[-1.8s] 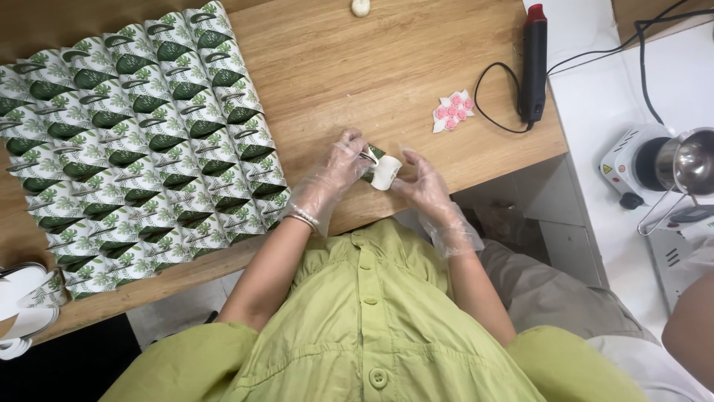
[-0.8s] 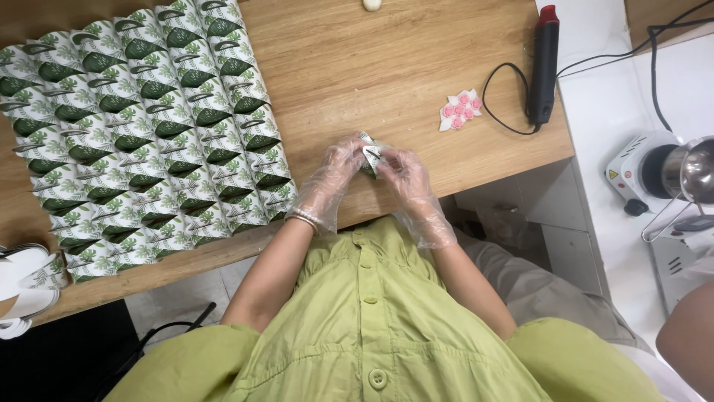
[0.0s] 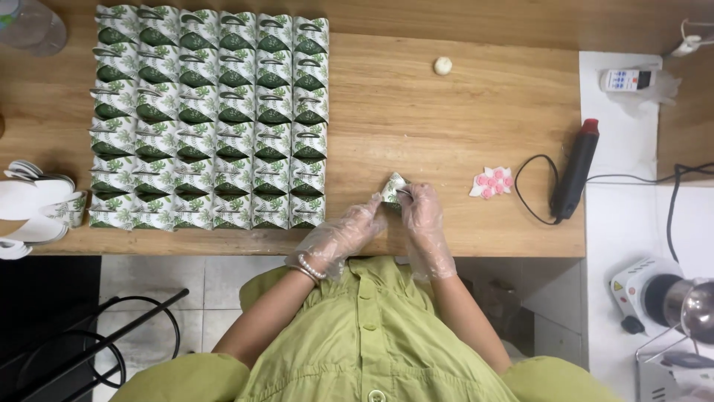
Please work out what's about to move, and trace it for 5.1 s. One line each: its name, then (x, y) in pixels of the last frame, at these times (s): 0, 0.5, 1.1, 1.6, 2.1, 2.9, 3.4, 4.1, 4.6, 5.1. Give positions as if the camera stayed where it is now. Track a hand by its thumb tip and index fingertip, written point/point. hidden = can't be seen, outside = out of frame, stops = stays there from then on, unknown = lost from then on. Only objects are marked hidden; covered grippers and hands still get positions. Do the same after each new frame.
green and white folded gift box: (394, 191) (359, 101) (325, 29) (348, 17) stops
white petal-shaped box blank: (31, 204) (31, 204) (31, 204) (31, 204) (31, 204) (17, 200) (24, 193) outside (264, 177) (392, 180)
left hand: (381, 221)/(373, 192) (307, 231)/(307, 220) (273, 260)/(271, 252) (288, 257)/(281, 244) (179, 241)/(192, 234) outside outside outside (202, 167)/(205, 154) (350, 163)/(347, 155)
right hand: (401, 195)/(402, 188) (371, 93)/(366, 90) (327, 17)/(327, 13) (331, 27)/outside (278, 194)/(273, 177) (112, 223)/(103, 214) (106, 233)/(91, 227) outside unknown

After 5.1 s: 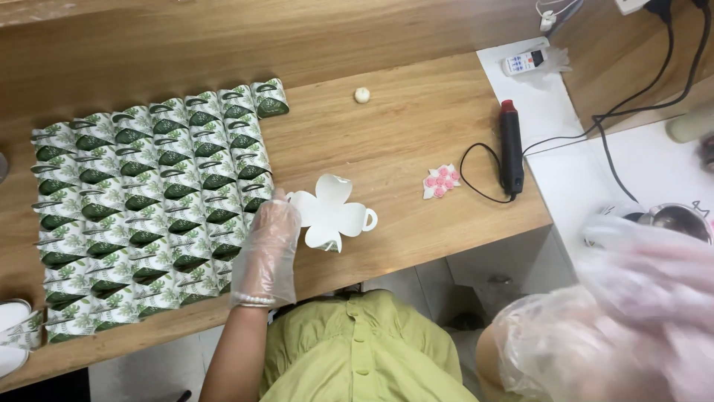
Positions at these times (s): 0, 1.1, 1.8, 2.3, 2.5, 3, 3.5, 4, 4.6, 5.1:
small printed translucent bag: hidden outside outside outside outside outside (319, 186) (322, 213) (334, 237) (322, 242)
left hand: (284, 207)/(283, 202) (249, 248)/(240, 220) (258, 228)/(253, 199) (268, 241)/(260, 217) (269, 251)/(266, 226) (277, 262)/(278, 234) (290, 175)/(294, 146) (307, 198)/(313, 186) (326, 236)/(331, 213) (331, 217)/(331, 193)

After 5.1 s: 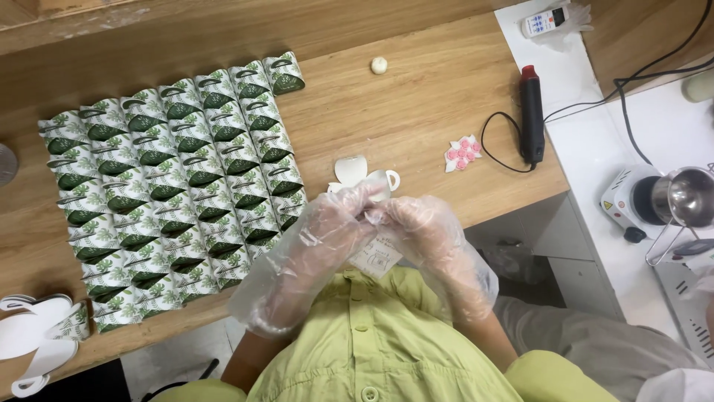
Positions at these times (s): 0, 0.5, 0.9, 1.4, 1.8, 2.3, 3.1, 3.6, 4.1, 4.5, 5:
small printed translucent bag: (377, 240) (374, 187) (377, 191) (378, 191) (364, 177) (329, 175) (338, 191) (353, 193) (343, 204) stops
small round cream-colored molded piece: (379, 65) (379, 65) (379, 65) (379, 65) (379, 65) (379, 65) (382, 68) (412, 108) (412, 169) (407, 191) (365, 225)
left hand: (386, 215)/(382, 189) (371, 199)/(367, 203) (379, 211)/(380, 214) (392, 223)/(378, 201) (361, 210)/(355, 178) (320, 197)/(318, 176) (327, 214)/(329, 199) (341, 213)/(345, 196) (336, 218)/(343, 205) (332, 223)/(337, 206) (344, 224)/(349, 218)
right hand: (388, 216)/(382, 206) (377, 205)/(365, 198) (390, 202)/(375, 194) (378, 196)/(367, 185) (372, 188)/(348, 174) (382, 121)/(376, 114) (372, 66)/(383, 55) (398, 120)/(418, 84) (402, 184)/(415, 143) (403, 208)/(405, 171) (366, 249)/(363, 212)

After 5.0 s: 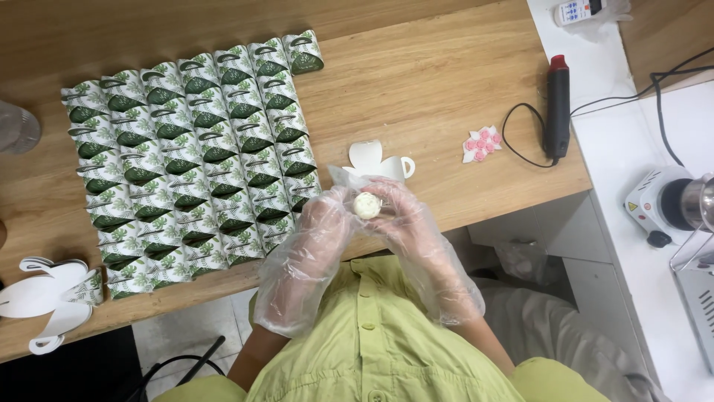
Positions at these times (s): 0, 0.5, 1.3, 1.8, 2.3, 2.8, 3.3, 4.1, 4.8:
small printed translucent bag: (346, 188) (348, 190) (347, 187) (340, 181) (344, 183) (352, 189) (357, 191) (366, 172) (369, 186)
small round cream-colored molded piece: (367, 204) (369, 198) (374, 196) (385, 200) (366, 197) (365, 195) (371, 198) (381, 190) (380, 194)
left hand: (347, 203)/(353, 197) (363, 213)/(369, 198) (357, 206)/(364, 201) (346, 206)/(346, 202) (355, 204)/(362, 198) (354, 206)/(357, 188) (358, 219)/(367, 201) (363, 220)/(364, 207) (348, 192)/(351, 185)
right hand: (366, 226)/(365, 191) (375, 213)/(371, 176) (379, 203)/(370, 191) (391, 205)/(384, 188) (365, 205)/(370, 188) (367, 202)/(373, 193) (373, 207)/(376, 183) (396, 183)/(375, 170) (389, 199)/(396, 191)

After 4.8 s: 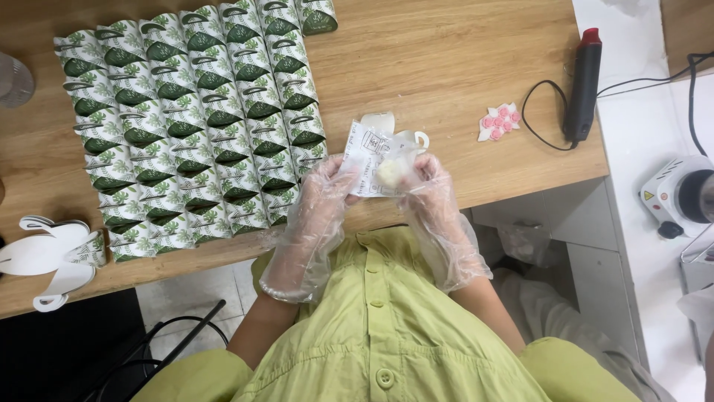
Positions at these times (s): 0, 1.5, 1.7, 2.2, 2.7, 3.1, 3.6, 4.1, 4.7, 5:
small printed translucent bag: (379, 163) (374, 164) (380, 164) (397, 166) (403, 161) (396, 177) (397, 183) (393, 204) (395, 178) (394, 193)
small round cream-colored molded piece: (390, 172) hidden (381, 170) (385, 167) (389, 171) (379, 185) (383, 191) (380, 223) (383, 203) (375, 217)
left hand: (357, 169)/(360, 160) (397, 186)/(403, 185) (402, 199)/(409, 190) (410, 233)/(423, 218) (373, 173)/(353, 133) (381, 207)/(365, 167) (389, 216)/(383, 178) (383, 207)/(383, 184) (370, 184)/(372, 180) (372, 183)/(376, 185)
right hand: (400, 178)/(408, 170) (384, 184)/(375, 173) (388, 181)/(380, 171) (388, 174)/(385, 158) (395, 180)/(391, 165) (401, 189)/(390, 185) (406, 194)/(391, 184) (390, 209)/(378, 195) (482, 171)/(454, 158) (405, 231)/(401, 210)

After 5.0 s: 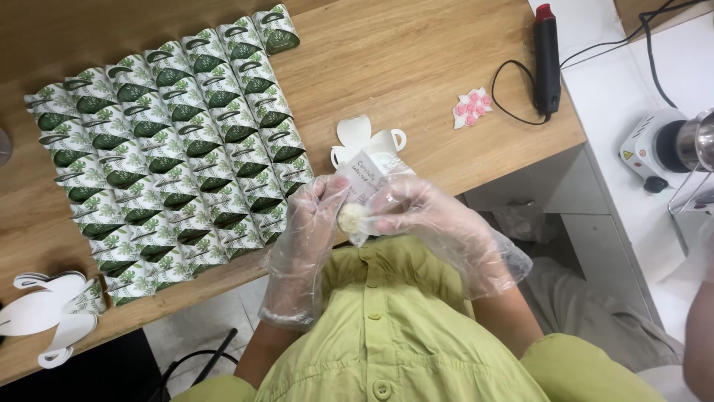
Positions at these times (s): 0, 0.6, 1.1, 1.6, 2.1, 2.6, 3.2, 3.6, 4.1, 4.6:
small printed translucent bag: (368, 192) (378, 187) (370, 186) (373, 219) (365, 224) (383, 198) (369, 189) (367, 201) (373, 166) (369, 150)
small round cream-colored molded piece: (353, 218) (375, 216) (368, 209) (369, 234) (371, 245) (394, 216) (380, 214) (371, 213) (368, 187) (359, 165)
left hand: (345, 185)/(351, 187) (344, 201)/(351, 188) (358, 190)/(359, 185) (358, 212)/(361, 192) (352, 214)/(359, 206) (375, 208)/(369, 166) (358, 188)/(353, 157) (367, 194)/(340, 150) (354, 179)/(327, 159) (349, 177)/(341, 133)
right hand: (382, 226)/(376, 207) (410, 181)/(422, 172) (420, 177)/(458, 129) (382, 195)/(374, 168) (376, 218)/(371, 176) (407, 185)/(424, 140) (377, 203)/(379, 152) (375, 188)/(375, 185) (394, 144)/(389, 152) (386, 125)/(376, 134)

